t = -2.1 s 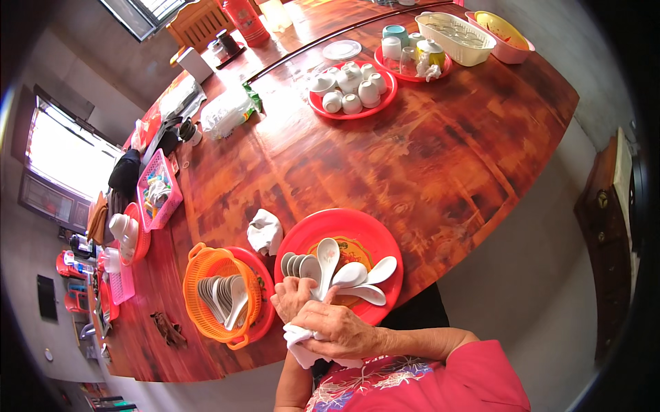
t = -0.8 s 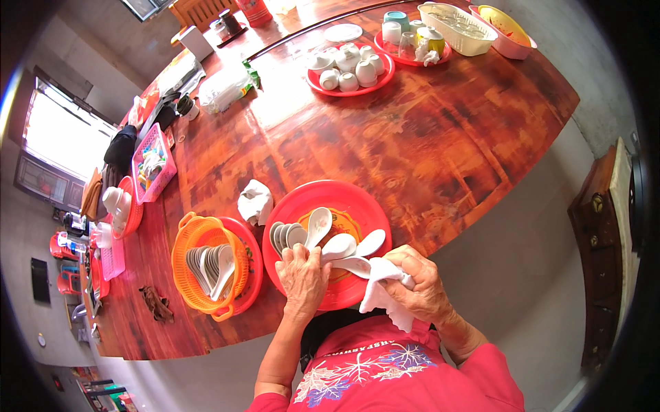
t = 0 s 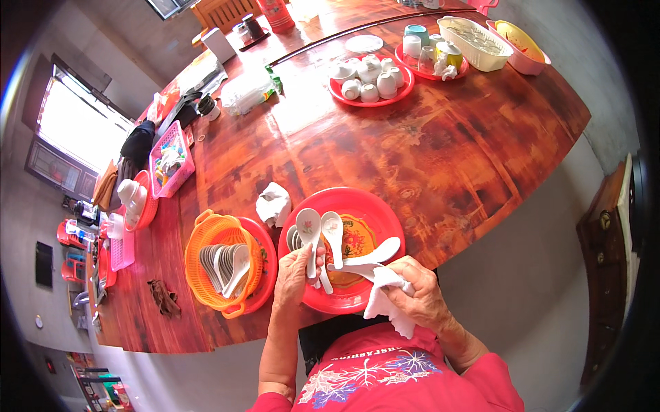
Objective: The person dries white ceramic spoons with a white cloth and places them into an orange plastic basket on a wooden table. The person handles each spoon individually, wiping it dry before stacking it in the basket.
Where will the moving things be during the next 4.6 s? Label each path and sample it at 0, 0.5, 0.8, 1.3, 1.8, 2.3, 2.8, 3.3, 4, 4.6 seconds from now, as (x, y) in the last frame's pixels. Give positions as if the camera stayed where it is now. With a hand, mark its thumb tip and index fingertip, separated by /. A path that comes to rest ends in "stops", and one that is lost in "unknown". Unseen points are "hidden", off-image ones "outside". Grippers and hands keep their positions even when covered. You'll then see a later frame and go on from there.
white cloth: (387, 297) (384, 285) (330, 218) (298, 237) (312, 240) (307, 227) (314, 276) (310, 228) (315, 244) (298, 280)
white ceramic spoon: (308, 233) (309, 238) (313, 234) (293, 225) (299, 223) (308, 231) (305, 237) (311, 245) (301, 242) (293, 240)
left hand: (309, 245)/(322, 252) (308, 255)/(320, 251) (313, 254)/(322, 245) (294, 253)/(314, 258) (301, 251)/(316, 250) (311, 253)/(320, 246) (284, 252)/(307, 237) (315, 258)/(318, 243) (311, 263)/(315, 257) (253, 269)/(301, 241)
right hand: (387, 290)/(385, 274) (384, 276)/(383, 256) (331, 224)/(332, 201) (299, 246)/(295, 233) (305, 237)/(303, 228) (312, 239)/(305, 216) (326, 284)/(311, 270) (310, 222)/(306, 212) (312, 220)/(303, 225) (309, 274)/(292, 258)

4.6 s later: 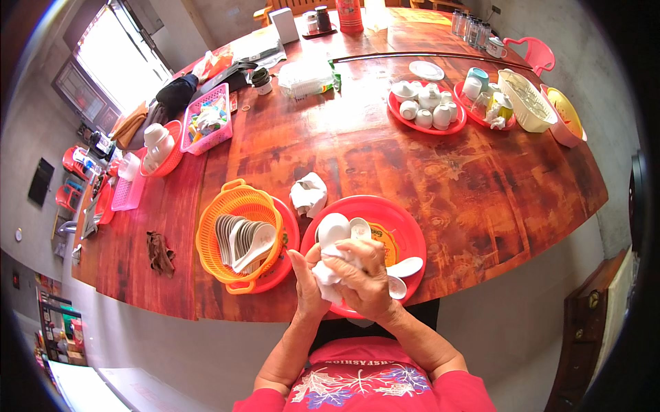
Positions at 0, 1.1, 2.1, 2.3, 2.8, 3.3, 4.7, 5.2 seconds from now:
white cloth: (330, 273) (336, 274) (362, 244) (335, 240) (333, 286) (340, 238) (339, 296) (330, 253)
white ceramic spoon: (333, 233) (339, 239) (327, 246) (328, 241) (330, 248) (336, 276) (299, 248) (341, 292)
left hand: (284, 250)/(336, 237) (315, 242)/(335, 234) (306, 237)/(328, 227) (317, 244)/(339, 228) (310, 246)/(332, 238) (318, 250)/(331, 235) (294, 241)/(291, 235) (317, 250)/(333, 246)
right hand: (341, 270)/(333, 250) (342, 275)/(338, 252) (356, 243)/(363, 224) (336, 246)/(342, 220) (341, 294)/(329, 275) (340, 243)/(344, 220) (337, 283)/(331, 275) (338, 258)/(338, 234)

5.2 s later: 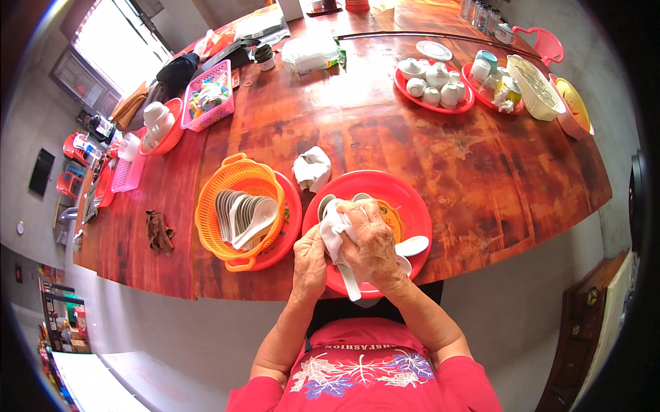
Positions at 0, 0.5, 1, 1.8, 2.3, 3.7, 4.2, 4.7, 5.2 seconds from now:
white cloth: (334, 229) (348, 279) (374, 260) (365, 234) (366, 243) (368, 238) (393, 238) (432, 245) (463, 249)
white ceramic spoon: (344, 270) (322, 233) (334, 251) (346, 238) (360, 228) (341, 226) (257, 212) (261, 217) (262, 216)
left hand: (321, 226)/(337, 222) (311, 219)/(319, 218) (316, 240)/(314, 242) (340, 247)/(338, 256) (338, 247)/(336, 253) (344, 245)/(347, 227) (263, 229)/(245, 209) (261, 231)/(251, 219) (347, 246)/(333, 241)
right hand: (343, 234)/(342, 208) (347, 271)/(336, 263) (371, 254)/(366, 246) (363, 226)/(366, 210) (361, 238)/(363, 222) (362, 235)/(366, 221) (390, 232)/(388, 221) (431, 236)/(424, 227) (464, 241)/(460, 228)

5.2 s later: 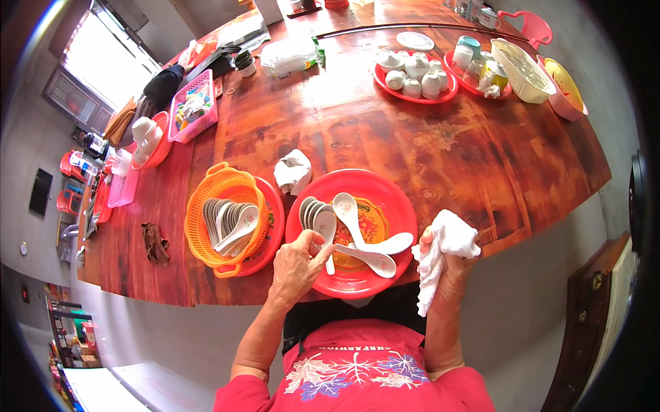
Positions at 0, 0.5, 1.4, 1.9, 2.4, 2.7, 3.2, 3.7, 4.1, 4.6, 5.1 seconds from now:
white cloth: (445, 245) (455, 252) (455, 255) (445, 258) (441, 262) (437, 258) (436, 255) (438, 256) (438, 252) (428, 248) (379, 222)
white ceramic spoon: (348, 213) (348, 213) (346, 205) (320, 218) (301, 226) (308, 231) (315, 225) (311, 223) (317, 221) (319, 231) (352, 244)
left hand: (329, 248)/(315, 243) (330, 265)/(319, 252) (352, 234)/(353, 221) (311, 256)/(320, 242) (285, 279)/(295, 262) (290, 281)/(298, 266) (291, 257)/(294, 248) (262, 244)/(273, 239) (282, 251)/(288, 245) (283, 251)/(291, 248) (326, 260)/(331, 257)
right hand: (445, 237)/(441, 224) (456, 245)/(453, 230) (453, 251)/(453, 233) (448, 251)/(442, 240) (444, 256)/(438, 242) (439, 251)/(434, 239) (438, 248)/(433, 237) (442, 249)/(433, 236) (441, 245)/(435, 235) (421, 246)/(427, 226) (373, 228)/(385, 202)

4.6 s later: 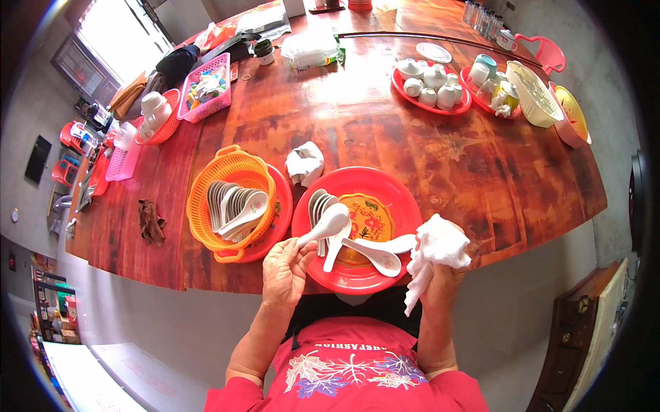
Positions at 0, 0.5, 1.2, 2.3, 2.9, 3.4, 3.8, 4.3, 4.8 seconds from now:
white cloth: (435, 249) (391, 219) (370, 231) (378, 213) (337, 243) (353, 217) (336, 252) (358, 212) (341, 237)
white ceramic spoon: (329, 224) (363, 238) (355, 246) (347, 225) (339, 219) (342, 243) (338, 225) (343, 238) (340, 221)
left hand: (289, 240)/(297, 238) (334, 252)/(340, 250) (359, 259)/(362, 251) (337, 247)/(338, 226) (315, 235)/(345, 249) (323, 236)/(352, 251) (308, 238)/(346, 257) (325, 242)/(350, 252) (316, 230)/(341, 225)
right hand: (429, 247)/(436, 228) (386, 225)/(398, 201) (363, 229)/(375, 205) (386, 208)/(382, 196) (341, 262)/(335, 231) (347, 233)/(347, 212) (344, 261)/(335, 245) (355, 228)/(358, 201) (344, 252)/(337, 229)

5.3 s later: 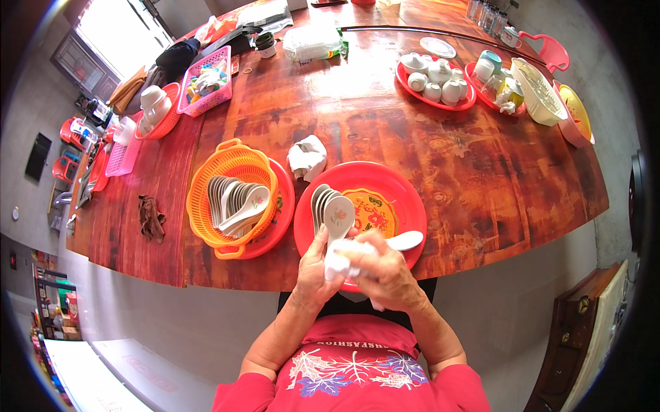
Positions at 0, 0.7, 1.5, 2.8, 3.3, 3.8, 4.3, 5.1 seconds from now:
white cloth: (342, 260) (334, 274) (335, 258) (342, 226) (344, 227) (332, 235) (358, 232) (349, 239)
white ceramic spoon: (338, 219) (339, 222) (342, 225) (332, 238) (328, 240) (321, 227) (330, 229) (338, 233)
left hand: (322, 230)/(344, 219) (303, 225)/(342, 215) (311, 230)/(346, 224) (335, 239)/(346, 238) (316, 236)/(337, 233) (302, 230)/(333, 228) (307, 225)/(330, 213) (340, 250)/(348, 234)
right hand: (352, 268)/(344, 247) (336, 287)/(324, 265) (344, 266)/(337, 247) (341, 247)/(340, 217) (346, 233)/(344, 213) (331, 260)/(328, 233) (356, 255)/(352, 227) (352, 258)/(345, 236)

